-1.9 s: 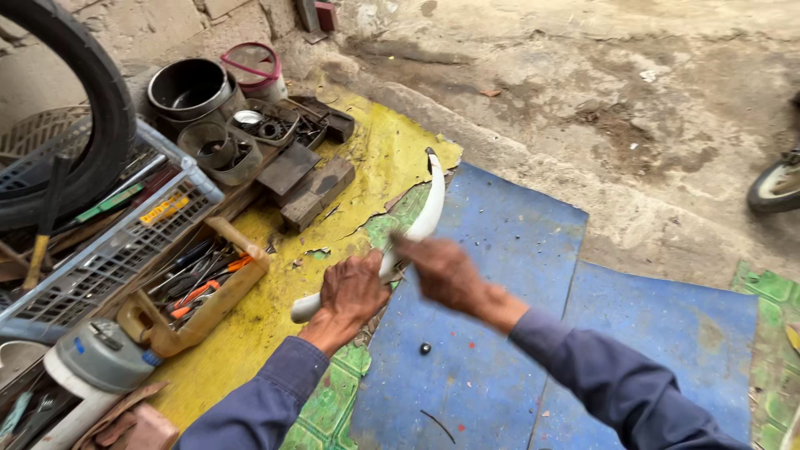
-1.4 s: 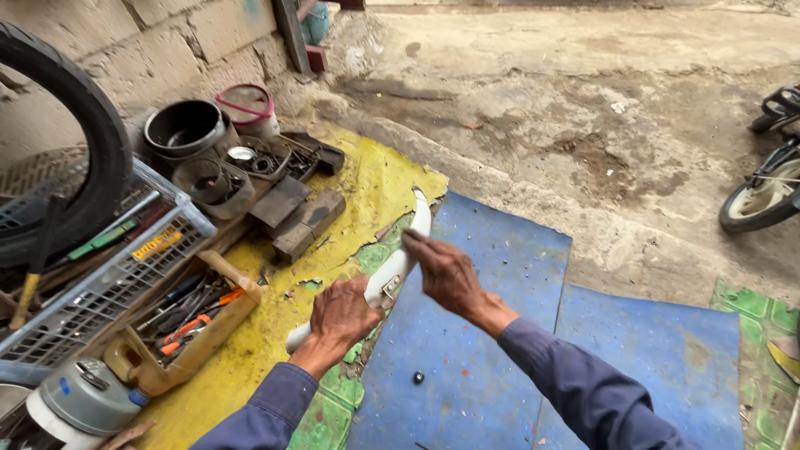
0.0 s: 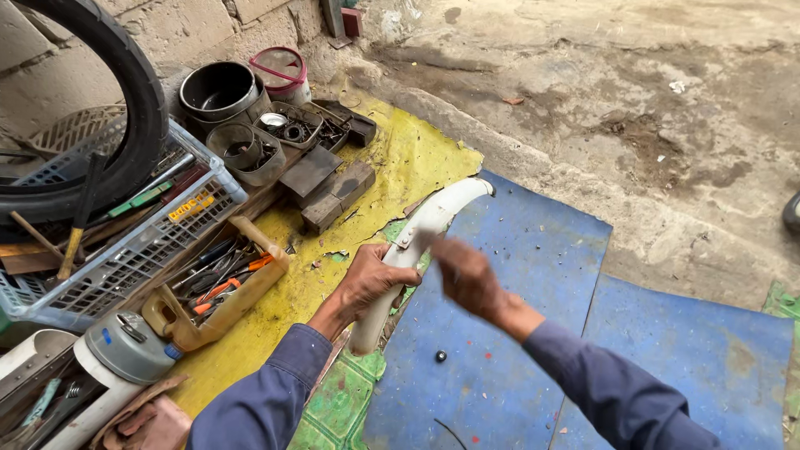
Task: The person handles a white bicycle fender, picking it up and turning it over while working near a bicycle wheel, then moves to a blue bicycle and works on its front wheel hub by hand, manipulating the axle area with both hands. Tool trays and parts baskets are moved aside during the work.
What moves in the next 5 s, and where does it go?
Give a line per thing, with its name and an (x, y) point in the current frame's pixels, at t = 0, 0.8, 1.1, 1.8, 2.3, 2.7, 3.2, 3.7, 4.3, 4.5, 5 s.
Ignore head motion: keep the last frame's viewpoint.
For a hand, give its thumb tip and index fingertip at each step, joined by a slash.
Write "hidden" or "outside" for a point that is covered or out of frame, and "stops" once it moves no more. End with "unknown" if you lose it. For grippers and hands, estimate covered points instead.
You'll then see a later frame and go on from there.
white bicycle fender: (402, 250) (405, 260) (403, 261) (376, 246) (397, 258) (402, 263) (406, 262) (407, 264) (416, 268) stops
small piece of sandpaper: (425, 238) (414, 250) (405, 247) (443, 249) (401, 245) (406, 257) (436, 230) (425, 241) (419, 248) (462, 216) (422, 259)
left hand: (418, 280)/(410, 274) (428, 283)/(426, 260) (423, 286)/(419, 259) (398, 263)/(390, 242) (412, 279)/(410, 254) (420, 291)/(417, 266) (425, 291)/(416, 263) (426, 292)/(418, 264) (421, 304)/(417, 270) (415, 306)/(409, 272) (399, 302)/(404, 274)
right hand: (441, 248)/(427, 232) (435, 277)/(413, 257) (434, 280)/(402, 249) (462, 270)/(436, 247) (426, 276)/(398, 251) (436, 283)/(405, 264) (455, 256)/(437, 233) (459, 255)/(436, 233) (464, 250)/(439, 234) (468, 241)/(452, 222) (456, 267)/(427, 250)

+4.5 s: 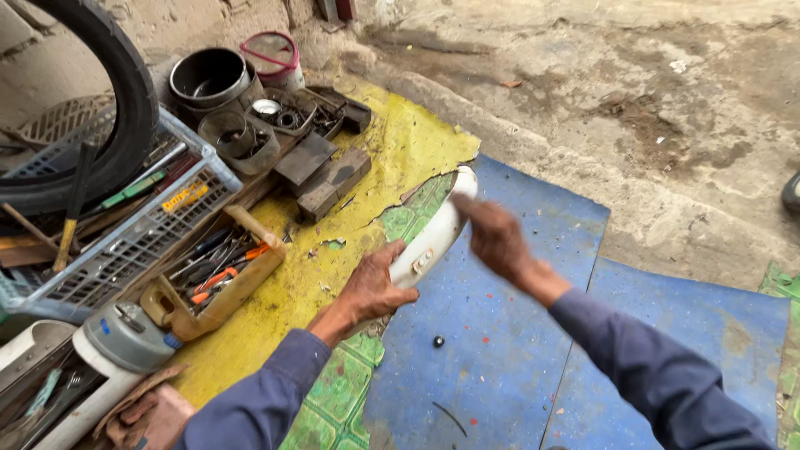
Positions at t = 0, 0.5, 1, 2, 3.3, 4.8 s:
white bicycle fender: (416, 259) (412, 257) (412, 256) (401, 256) stops
small piece of sandpaper: (459, 200) (419, 244) (443, 213) (420, 258) (413, 233) (428, 217)
left hand: (413, 290)/(406, 257) (397, 287)/(401, 259) (399, 286)/(395, 253) (421, 277)/(410, 252) (418, 276)/(413, 253) (412, 284)/(406, 255)
right hand: (465, 225)/(448, 206) (453, 251)/(423, 234) (458, 241)/(436, 222) (443, 276)/(421, 262) (445, 251)/(422, 232) (449, 235)/(423, 219)

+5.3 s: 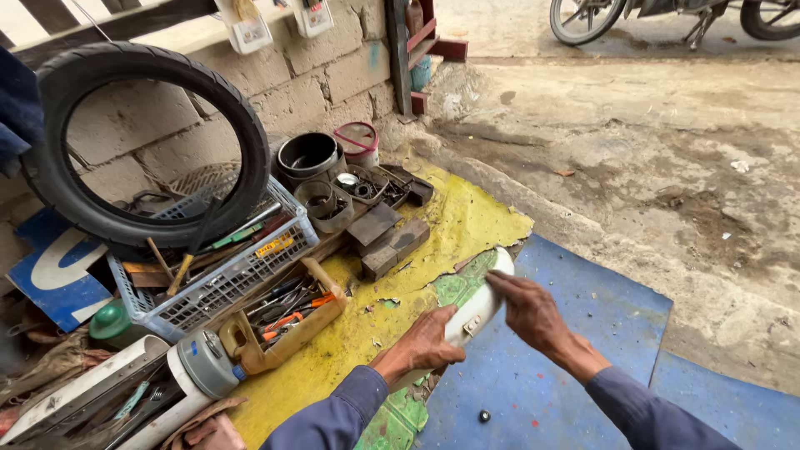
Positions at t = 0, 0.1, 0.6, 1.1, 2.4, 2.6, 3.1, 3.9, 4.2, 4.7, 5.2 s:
white bicycle fender: (462, 321) (462, 323) (466, 323) (466, 325) (471, 318) (474, 319) (473, 309) (452, 319) (451, 317) (465, 298) (462, 303)
small piece of sandpaper: (492, 278) (479, 298) (495, 283) (485, 298) (487, 295) (493, 290) (479, 297) (467, 296) (468, 301) (462, 308) (490, 277)
left hand: (458, 351)/(455, 329) (456, 352)/(456, 327) (453, 350)/(447, 328) (454, 353)/(452, 327) (463, 350)/(463, 315) (471, 348)/(467, 327) (481, 323)/(470, 327) (458, 305)/(459, 316) (459, 305)/(463, 311) (455, 294)/(465, 309) (458, 292)/(469, 307)
right hand: (502, 305)/(479, 287) (497, 310)/(473, 294) (506, 307)/(487, 287) (503, 313)/(482, 295) (506, 321)/(483, 299) (511, 312)/(491, 287) (493, 317)/(476, 296) (489, 321)/(467, 296) (487, 325)/(468, 298) (492, 335)/(463, 311) (502, 311)/(483, 285)

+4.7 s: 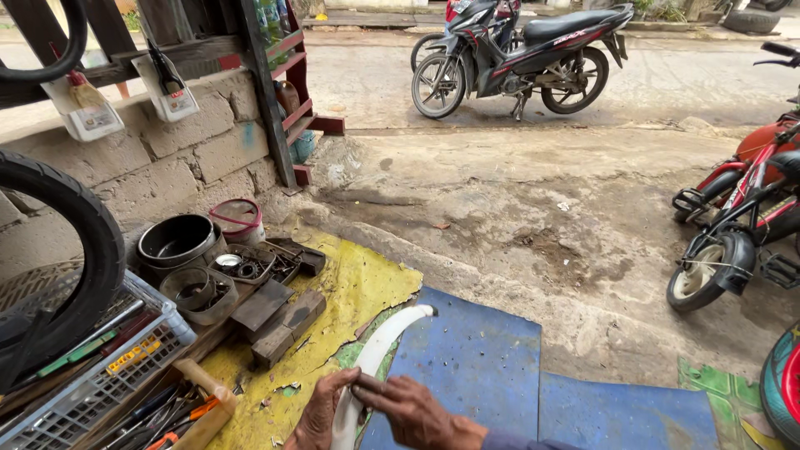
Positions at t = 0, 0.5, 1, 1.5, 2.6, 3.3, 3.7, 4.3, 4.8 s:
white bicycle fender: (362, 369) (360, 375) (361, 375) (361, 395) (352, 381) (341, 386) (336, 390) (352, 397) (321, 402)
small piece of sandpaper: (359, 381) (382, 343) (394, 331) (368, 369) (361, 360) (368, 346) (352, 364) (382, 365) hidden
left hand: (352, 367)/(365, 380) (354, 365)/(368, 377) (356, 366)/(366, 380) (367, 383)/(368, 387) (365, 404)/(346, 390) (348, 385)/(358, 364) (340, 388)/(355, 368) (344, 425)/(342, 406) (330, 444)/(308, 416)
right hand: (392, 402)/(360, 385) (399, 374)/(376, 353) (408, 361)/(385, 336) (397, 387)/(373, 370) (388, 379)/(361, 357) (385, 367)/(362, 346) (384, 376)/(356, 355) (401, 382)/(380, 367) (364, 435)/(353, 430)

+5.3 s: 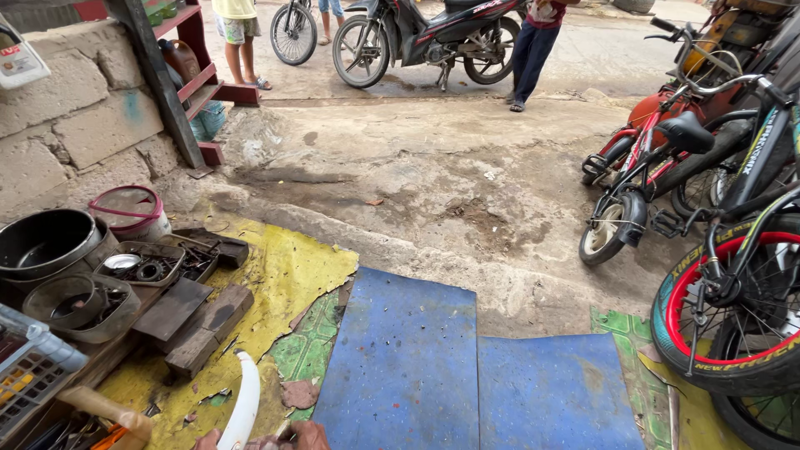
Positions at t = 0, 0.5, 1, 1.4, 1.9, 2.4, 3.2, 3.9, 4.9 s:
white bicycle fender: (244, 406) (239, 404) outside outside outside outside outside stops
left hand: (251, 446)/(228, 426) (242, 440)/(227, 419) outside outside outside outside outside/(283, 399) outside unknown
right hand: (258, 424)/(270, 417) (251, 432)/(264, 422) outside outside outside (235, 406)/(236, 383) (385, 430)/(389, 420) unknown

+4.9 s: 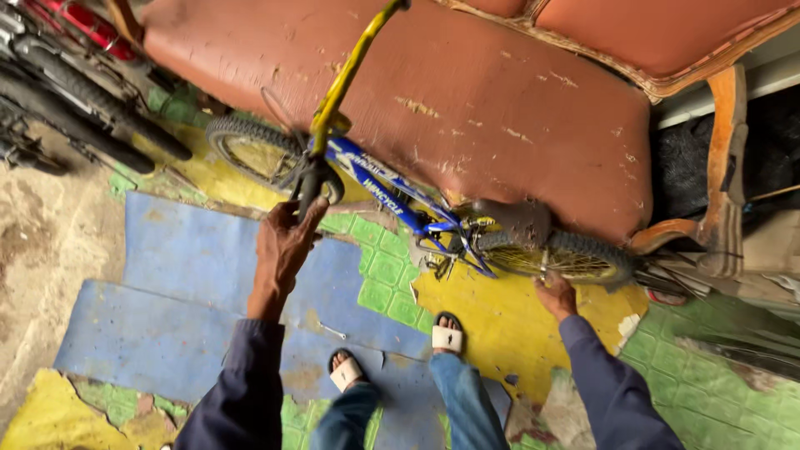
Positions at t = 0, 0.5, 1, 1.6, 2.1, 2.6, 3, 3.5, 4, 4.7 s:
left hand: (321, 202)/(309, 211) (314, 243)/(296, 260) (309, 232)/(293, 246) (312, 202)/(291, 207) (296, 196)/(274, 196) (301, 299)/(296, 293) (408, 318)/(404, 318) (418, 313)/(407, 306) (461, 279)/(453, 271) (457, 236)/(442, 228)
right hand: (526, 266)/(540, 259) (520, 238)/(536, 241) (531, 260)/(540, 258) (523, 348)/(529, 338) (550, 338)/(555, 332) (541, 308)/(544, 303) (520, 318)/(519, 310) (460, 312)/(456, 305) (495, 286)/(494, 278) (594, 247)/(593, 236)

